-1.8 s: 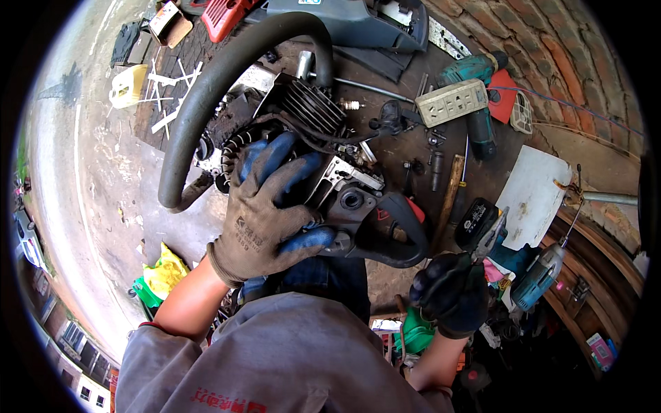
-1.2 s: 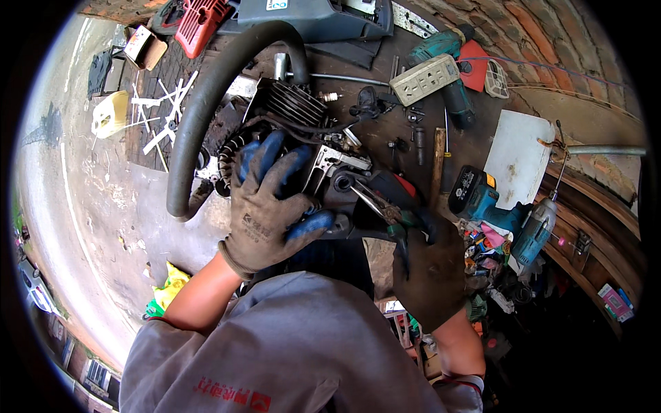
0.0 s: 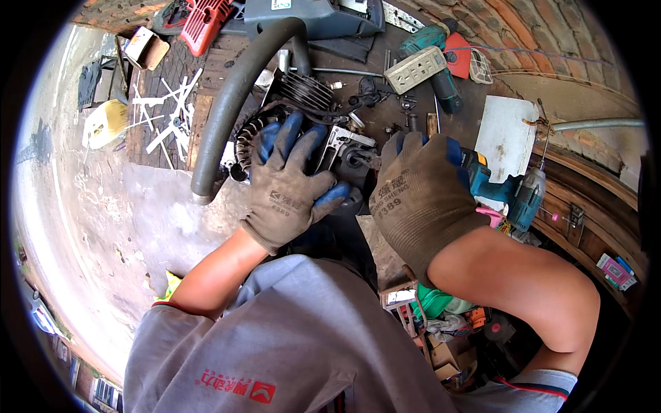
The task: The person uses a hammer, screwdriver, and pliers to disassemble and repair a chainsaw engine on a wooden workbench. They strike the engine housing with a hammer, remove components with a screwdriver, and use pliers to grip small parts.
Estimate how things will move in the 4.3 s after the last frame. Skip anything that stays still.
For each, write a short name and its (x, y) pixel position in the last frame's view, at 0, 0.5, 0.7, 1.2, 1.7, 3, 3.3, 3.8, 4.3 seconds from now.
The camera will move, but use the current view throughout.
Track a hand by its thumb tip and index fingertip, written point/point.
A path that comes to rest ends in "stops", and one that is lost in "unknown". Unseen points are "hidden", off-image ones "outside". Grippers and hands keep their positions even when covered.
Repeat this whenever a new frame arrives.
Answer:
green-handled needle-nose pliers: (374, 161) (371, 125) (365, 157) (408, 158) (401, 174) (389, 146) (395, 159) (388, 141) (385, 126)
partly disassembled chainsaw body: (308, 129) (299, 137) (297, 141) (303, 138) (303, 134) (300, 132) stops
left hand: (337, 194)/(321, 184) (335, 202)/(311, 194) (335, 208)/(308, 199) (331, 193)/(309, 177) (359, 193)/(333, 149) (363, 196)/(336, 151) (364, 197)/(336, 153) (359, 201)/(332, 160) (354, 198)/(323, 155)
right hand: (407, 186)/(410, 169) (404, 104)/(399, 100) (386, 118)/(386, 116) (445, 176)/(441, 177) (413, 206)/(416, 206) (434, 181)/(429, 172) (427, 166)/(420, 157) (434, 122)/(423, 115) (435, 119)/(425, 110)

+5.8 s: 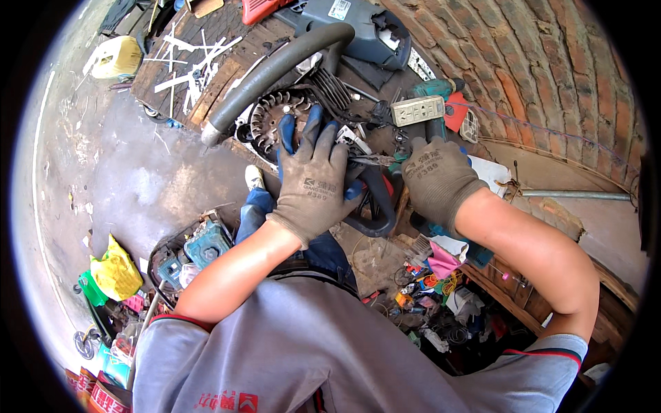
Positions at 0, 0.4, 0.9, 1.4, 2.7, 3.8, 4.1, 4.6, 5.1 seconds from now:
green-handled needle-nose pliers: (387, 161) (380, 154) (376, 147) (389, 168) (376, 179) (368, 169) (369, 171) (370, 174) (371, 177)
left hand: (352, 188)/(343, 145) (346, 188)/(342, 152) (341, 186)/(334, 149) (352, 179)/(338, 141) (353, 179)/(338, 140) (345, 178)/(327, 122) (356, 178)/(339, 128) (361, 180)/(344, 138) (353, 184)/(339, 139)
right hand: (424, 186)/(425, 177) (411, 152)/(402, 142) (410, 147)/(404, 136) (427, 188)/(426, 180) (391, 212)/(396, 206) (394, 202)/(392, 188) (397, 187)/(391, 164) (395, 199)/(397, 181) (385, 212)/(393, 203)

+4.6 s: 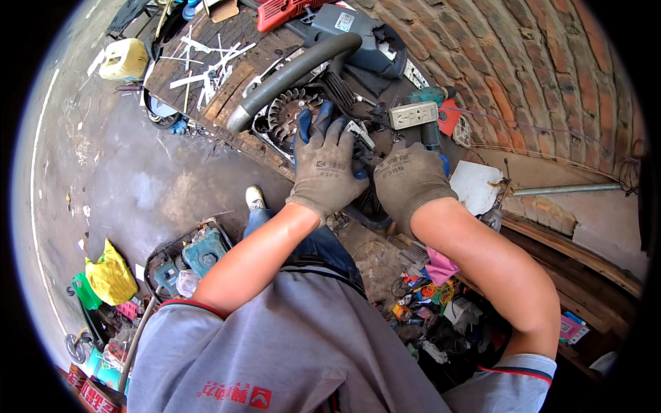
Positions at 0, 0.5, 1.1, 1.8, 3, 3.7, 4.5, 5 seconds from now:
green-handled needle-nose pliers: (372, 167) (373, 171) (355, 179) hidden (362, 177) (379, 173) (409, 194) (407, 188)
left hand: (363, 172)/(347, 133) (356, 177)/(343, 135) (340, 161)/(332, 129) (338, 180)/(341, 119) (339, 178)/(340, 136) (336, 175)/(336, 129) (327, 204)/(346, 124) (317, 203)/(358, 126)
right hand: (397, 187)/(397, 171) (387, 202)/(394, 195) (355, 205)/(360, 197) (389, 178)/(383, 159) (366, 198)/(365, 194) (389, 204)/(386, 190) (398, 206)/(404, 205) (392, 191)/(398, 197)

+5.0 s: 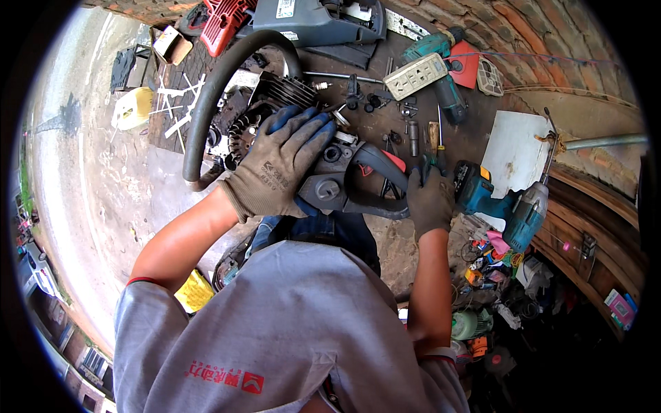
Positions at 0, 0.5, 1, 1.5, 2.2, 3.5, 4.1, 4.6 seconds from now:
green-handled needle-nose pliers: (433, 162) (417, 153) stops
right hand: (415, 170)/(426, 174) (379, 174)/(394, 155) (399, 123)/(404, 112) (391, 113)/(388, 109) (384, 159)/(374, 140) (346, 171)/(353, 149) (348, 162)/(354, 151) (350, 156)/(362, 147)

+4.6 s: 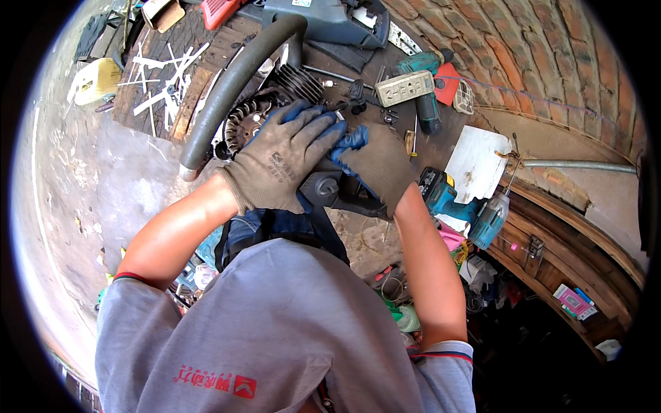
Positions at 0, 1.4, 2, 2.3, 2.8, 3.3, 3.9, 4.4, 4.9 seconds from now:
yellow and black screwdriver: (414, 153) (409, 156) (405, 199) (387, 176) (384, 168) (382, 168) (369, 172) (372, 170) (349, 167)
left hand: (311, 211)/(342, 122) (301, 205)/(323, 139) (301, 203)/(335, 135) (296, 200)/(336, 135) (296, 199)/(337, 135) (296, 202)/(337, 136) (297, 203)/(338, 136) (299, 196)/(339, 136) (296, 195)/(335, 130)
right hand: (339, 156)/(349, 148) (404, 171)/(414, 176) (438, 235)/(454, 201) (418, 208)/(417, 171) (411, 201)/(408, 160) (410, 197)/(410, 154) (382, 213)/(383, 165) (384, 200)/(390, 153) (350, 195)/(357, 144)

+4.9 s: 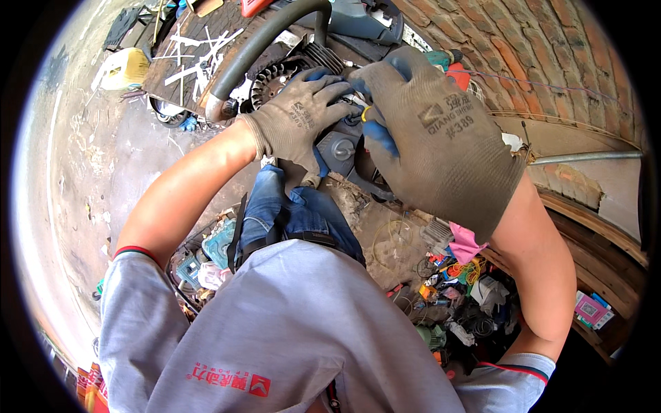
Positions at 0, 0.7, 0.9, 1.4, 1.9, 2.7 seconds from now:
yellow and black screwdriver: (367, 114) (370, 118) (380, 115) (380, 118) (379, 123) (385, 119)
right hand: (368, 127)/(374, 77) (386, 144)/(389, 104) (389, 127)/(410, 95) (388, 127)/(410, 99) (375, 136)/(408, 104) (384, 134)/(416, 102)

